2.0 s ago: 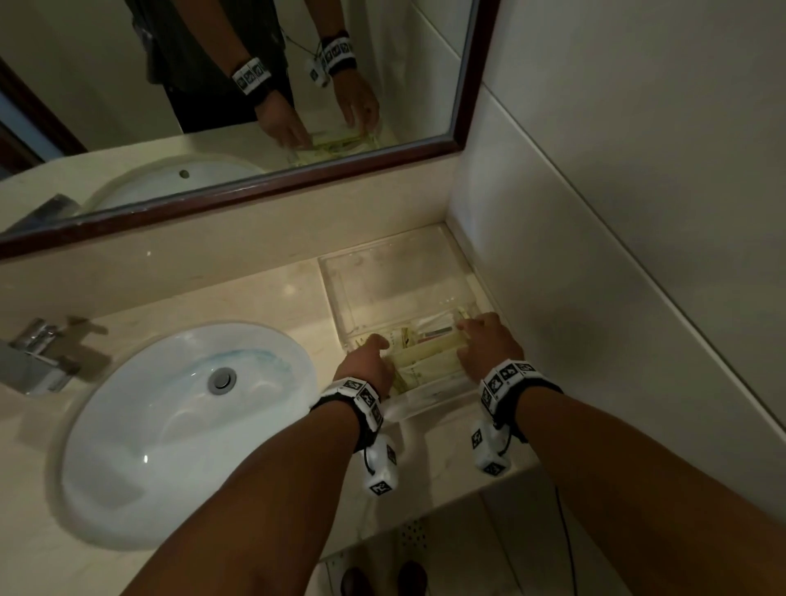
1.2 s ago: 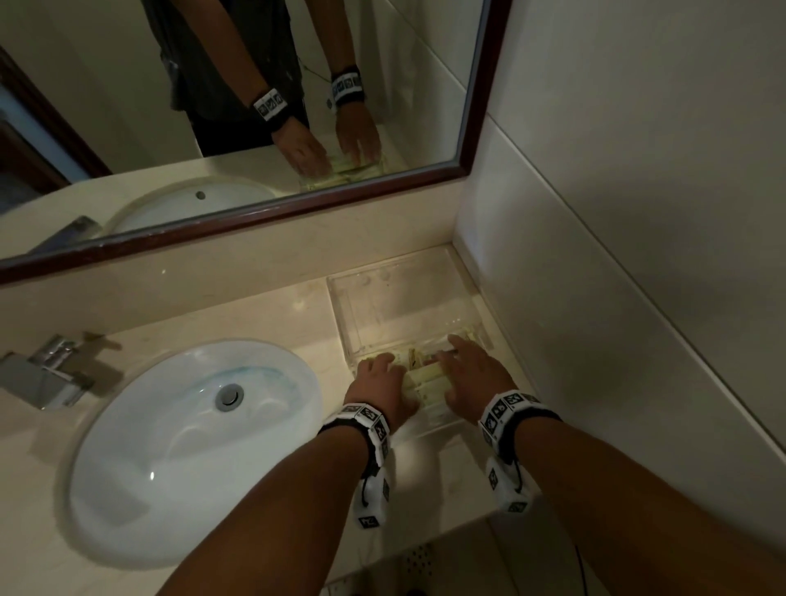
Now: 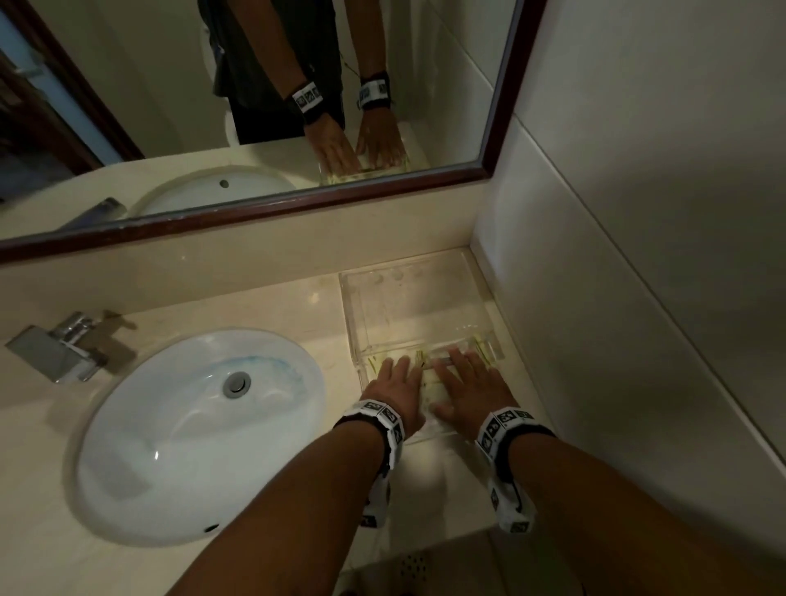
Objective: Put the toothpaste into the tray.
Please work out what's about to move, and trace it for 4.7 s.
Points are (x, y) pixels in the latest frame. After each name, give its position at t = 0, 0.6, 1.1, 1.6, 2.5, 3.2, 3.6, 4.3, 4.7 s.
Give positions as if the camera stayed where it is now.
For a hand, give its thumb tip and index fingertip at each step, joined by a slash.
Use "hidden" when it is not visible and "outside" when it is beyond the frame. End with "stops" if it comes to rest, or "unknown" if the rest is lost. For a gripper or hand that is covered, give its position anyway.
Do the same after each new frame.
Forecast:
left hand: (421, 416)/(416, 362) (409, 430)/(413, 371) (406, 427)/(408, 372) (392, 426)/(402, 374) (379, 430)/(380, 375) (427, 438)/(405, 370) (411, 451)/(401, 375) (423, 433)/(405, 367) (435, 416)/(409, 362)
right hand: (432, 404)/(437, 356) (449, 421)/(451, 361) (454, 416)/(454, 362) (465, 414)/(458, 363) (459, 413)/(466, 361) (464, 443)/(461, 366) (477, 442)/(457, 364) (440, 396)/(449, 349) (441, 404)/(448, 349)

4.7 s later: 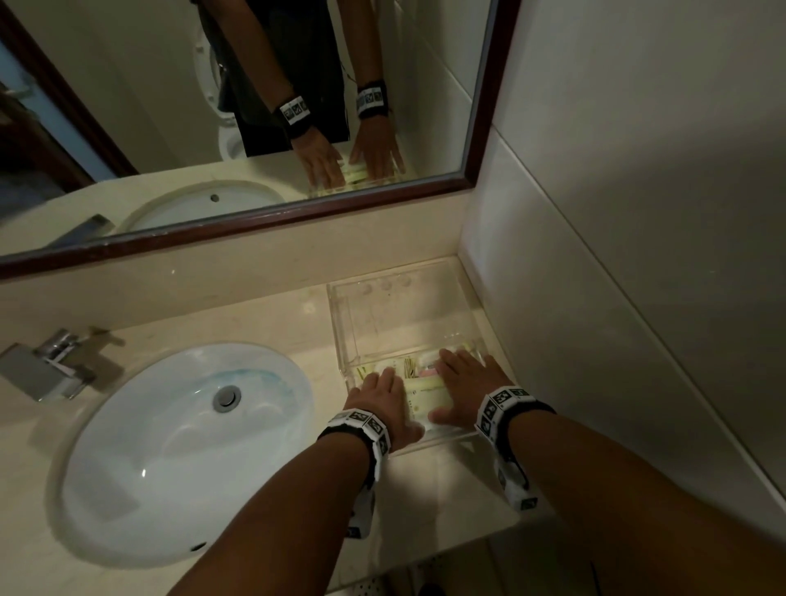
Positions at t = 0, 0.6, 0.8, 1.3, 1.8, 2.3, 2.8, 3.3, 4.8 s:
clear acrylic drawer tray: (419, 396) (417, 400) (416, 399) (415, 400) (415, 399) (411, 386) (410, 370) (405, 348) (398, 306)
left hand: (423, 427)/(398, 372) (400, 449)/(386, 378) (399, 459)/(388, 382) (391, 457)/(378, 372) (386, 454)/(378, 372) (386, 436)/(371, 364) (384, 422)/(366, 361) (366, 384)/(367, 358) (371, 339)/(375, 325)
right hand: (430, 413)/(436, 358) (451, 446)/(431, 370) (453, 446)/(429, 372) (452, 448)/(428, 370) (451, 441)/(428, 367) (446, 425)/(426, 354) (439, 408)/(437, 342) (434, 383)/(432, 332) (428, 333)/(413, 307)

